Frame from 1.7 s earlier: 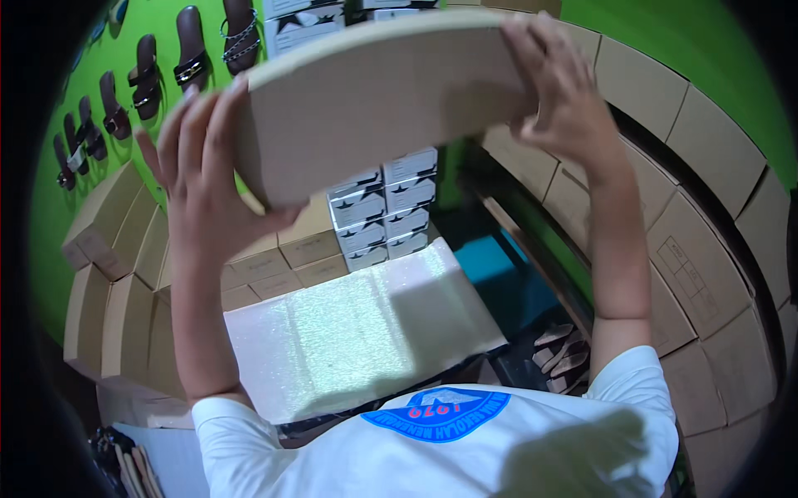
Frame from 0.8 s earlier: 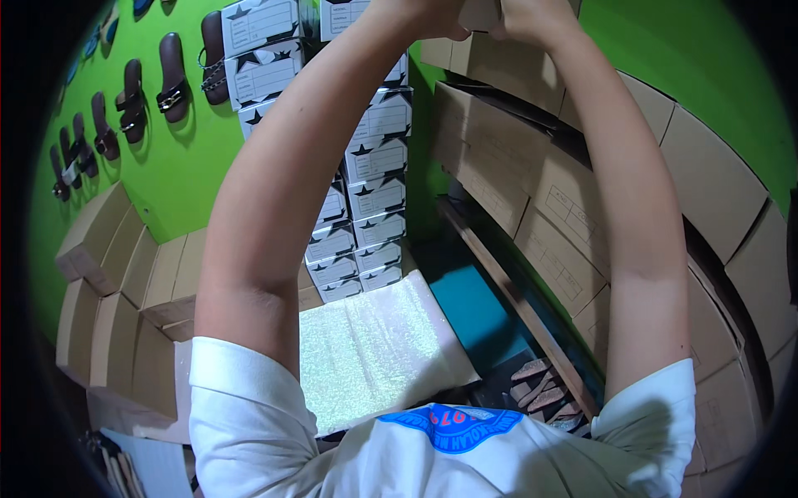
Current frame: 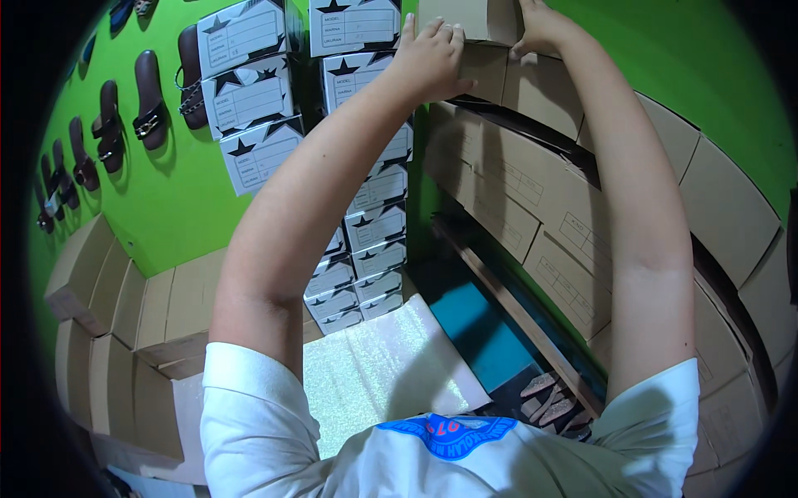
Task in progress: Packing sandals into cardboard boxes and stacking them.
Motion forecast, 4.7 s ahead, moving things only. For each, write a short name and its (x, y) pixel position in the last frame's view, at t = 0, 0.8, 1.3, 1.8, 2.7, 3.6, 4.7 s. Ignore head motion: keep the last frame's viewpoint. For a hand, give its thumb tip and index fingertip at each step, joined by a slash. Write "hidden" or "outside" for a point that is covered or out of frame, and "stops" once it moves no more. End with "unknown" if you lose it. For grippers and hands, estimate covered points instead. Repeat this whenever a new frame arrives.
brown cardboard shoe box: (476, 21) (491, 20) (503, 19) (502, 18) (512, 23) stops
left hand: (465, 83)/(459, 28) (513, 98)/(473, 48) (526, 81)/(484, 43) unknown
right hand: (513, 58)/outside (501, 37)/outside (507, 37)/outside (501, 32)/outside (457, 91)/(479, 58) (423, 129)/(446, 86) (274, 409)/(274, 380)

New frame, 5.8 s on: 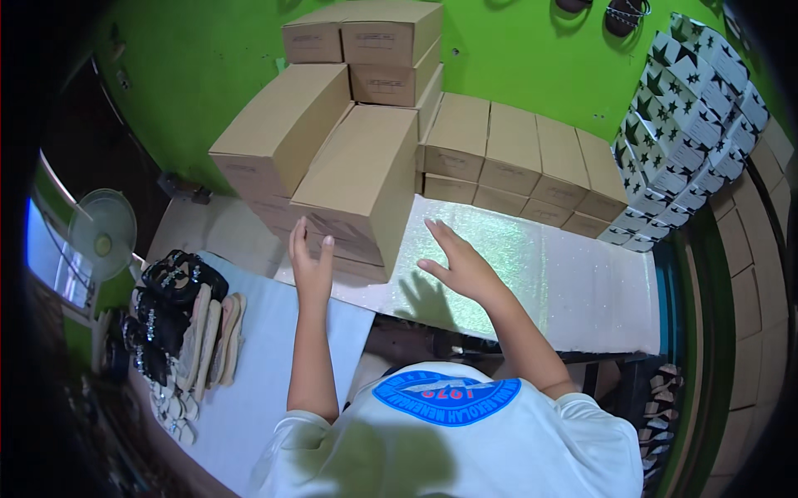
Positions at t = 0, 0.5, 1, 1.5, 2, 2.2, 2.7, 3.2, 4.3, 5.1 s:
brown cardboard shoe box with hinged lid: (358, 177) (360, 174) (464, 195) (528, 271) (542, 272) (542, 280) (545, 291) (544, 281) (540, 282) (536, 282)
left hand: (329, 238)/(303, 219) (341, 236)/(304, 222) (428, 277)/(405, 247) (503, 317)/(493, 305) (533, 284)/(530, 274) (518, 283)/(510, 258) (508, 314)/(486, 293) (522, 252)/(501, 225) (492, 262)/(487, 235) (494, 277)/(477, 248)
right hand: (421, 265)/(430, 225) (363, 247)/(399, 191) (478, 277)/(512, 233) (544, 323)/(557, 306) (532, 313)/(545, 281) (545, 323)/(539, 297) (584, 310)/(591, 298) (584, 270)/(602, 252) (593, 285)/(597, 273) (587, 291)/(588, 280)

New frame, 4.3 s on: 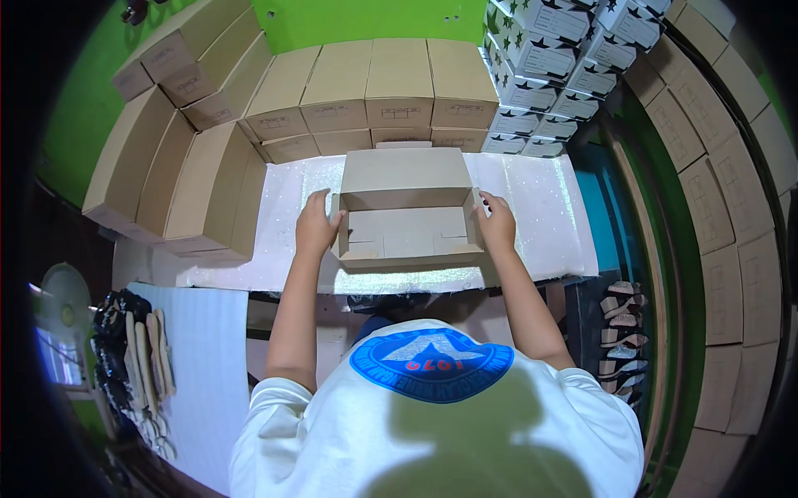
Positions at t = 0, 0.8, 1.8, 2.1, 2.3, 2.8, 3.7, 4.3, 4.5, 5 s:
left hand: (338, 210)/(324, 184) (350, 225)/(327, 199) (363, 251)/(351, 225) (368, 268)/(367, 255) (370, 269)/(374, 257) (370, 263)/(368, 260) (360, 289)/(354, 263) (337, 383)/(334, 362) (335, 399)/(332, 378) (330, 463)/(323, 447)
right hand: (477, 207)/(482, 193) (473, 216)/(475, 202) (467, 253)/(465, 233) (464, 264)/(465, 257) (458, 264)/(461, 259) (453, 262)/(456, 258) (435, 292)/(440, 260) (377, 388)/(370, 363) (374, 402)/(368, 379) (367, 464)/(361, 447)

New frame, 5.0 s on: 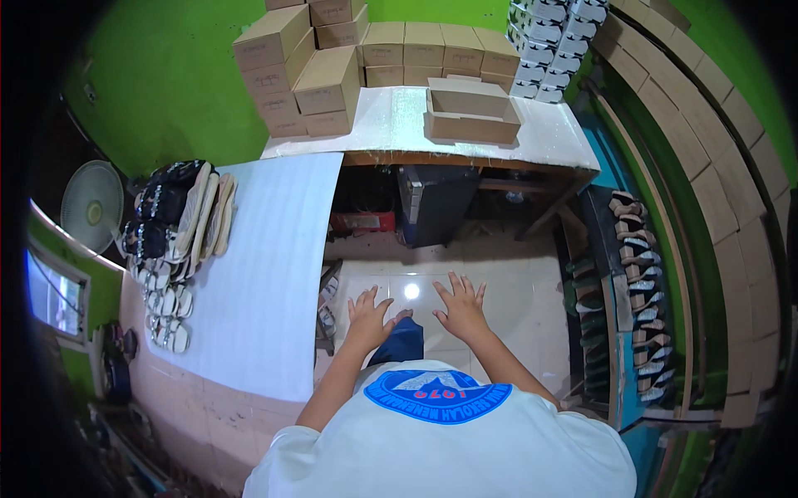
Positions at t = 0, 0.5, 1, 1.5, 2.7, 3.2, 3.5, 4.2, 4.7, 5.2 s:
pair of white sandals with jeweled straps: (168, 334) (168, 334) (168, 334) (168, 334) (175, 331) (178, 341) (213, 343) (380, 343) (435, 266) (481, 190)
left hand: (395, 321)/(390, 299) (371, 357)/(369, 334) (269, 393)/(267, 376) (258, 395)/(255, 379) (164, 344)/(160, 312) (165, 351)/(155, 319) (194, 345)/(185, 307) (325, 337)/(324, 289) (381, 274)/(377, 227) (433, 201)/(435, 151)
right hand: (437, 314)/(435, 284) (399, 361)/(399, 330) unknown

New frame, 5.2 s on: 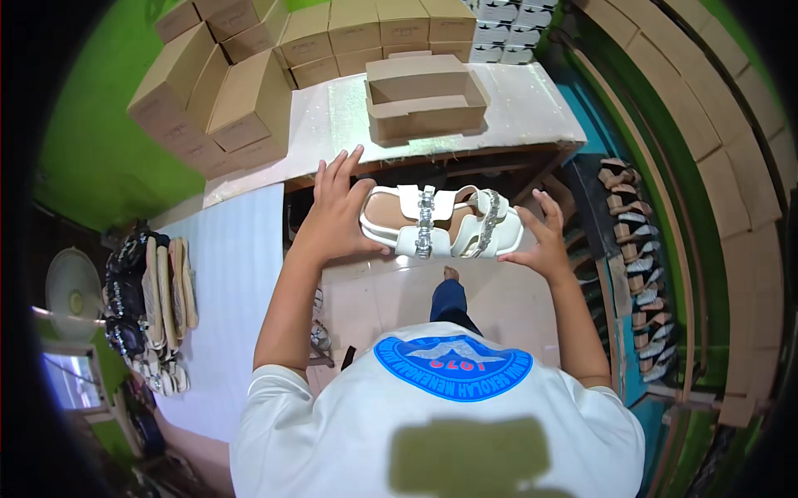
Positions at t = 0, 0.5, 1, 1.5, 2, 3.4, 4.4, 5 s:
brown cardboard shoe box with hinged lid: (424, 100) (424, 100) (424, 100) (424, 100) (424, 100) (419, 98) (420, 79) (422, 100)
pair of white sandals with jeweled straps: (440, 222) (444, 129) (417, 106) (420, 106) (424, 117) (424, 117) (424, 117) hidden
left hand: (382, 250)/(371, 187) (397, 165)/(381, 114) (381, 135)/(364, 101) (385, 133)/(372, 102) (388, 143)/(356, 108) (392, 117)/(370, 103) (382, 51)/(366, 49) (427, 137)/(418, 107)
right hand: (500, 258)/(518, 212) (500, 158)/(499, 117) (474, 126)/(465, 97) (469, 122)/(464, 96) (478, 136)/(483, 99) (460, 126)/(464, 101) (438, 63)/(432, 55) (442, 128)/(434, 113)

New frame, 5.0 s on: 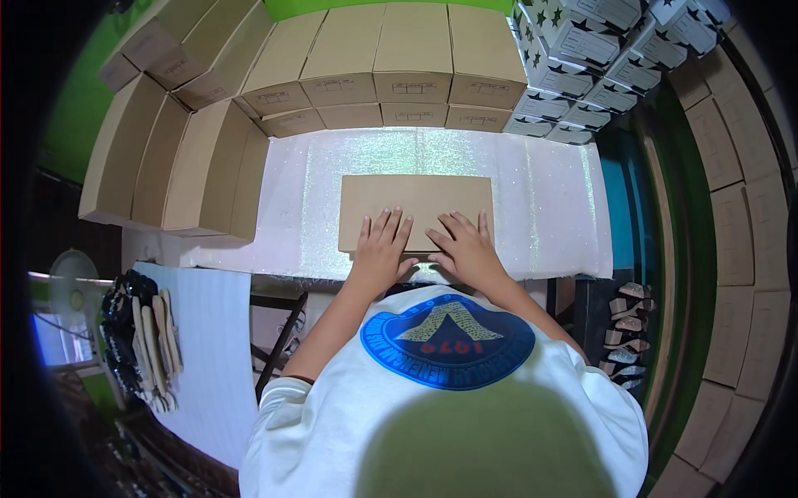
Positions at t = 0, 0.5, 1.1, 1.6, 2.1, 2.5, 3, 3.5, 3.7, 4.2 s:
brown cardboard shoe box with hinged lid: (416, 214) (415, 216) (415, 216) (414, 218) (416, 201) (416, 184) (420, 163) (419, 158) (418, 159) (420, 182)
left hand: (414, 261)/(411, 218) (411, 259)/(403, 211) (380, 256)/(360, 212) (359, 258)/(349, 227) (352, 207)/(342, 190) (361, 169)/(353, 152) (388, 170)/(361, 131) (387, 161)/(362, 125) (390, 170)/(362, 126) (374, 212)/(362, 152)
right hand: (433, 257)/(430, 233) (427, 260)/(428, 220) (452, 258)/(466, 214) (471, 257)/(487, 222) (488, 208)/(495, 191) (475, 186)/(469, 160) (451, 188)/(466, 139) (450, 178)/(465, 133) (451, 187)/(466, 135) (470, 211)/(468, 161)

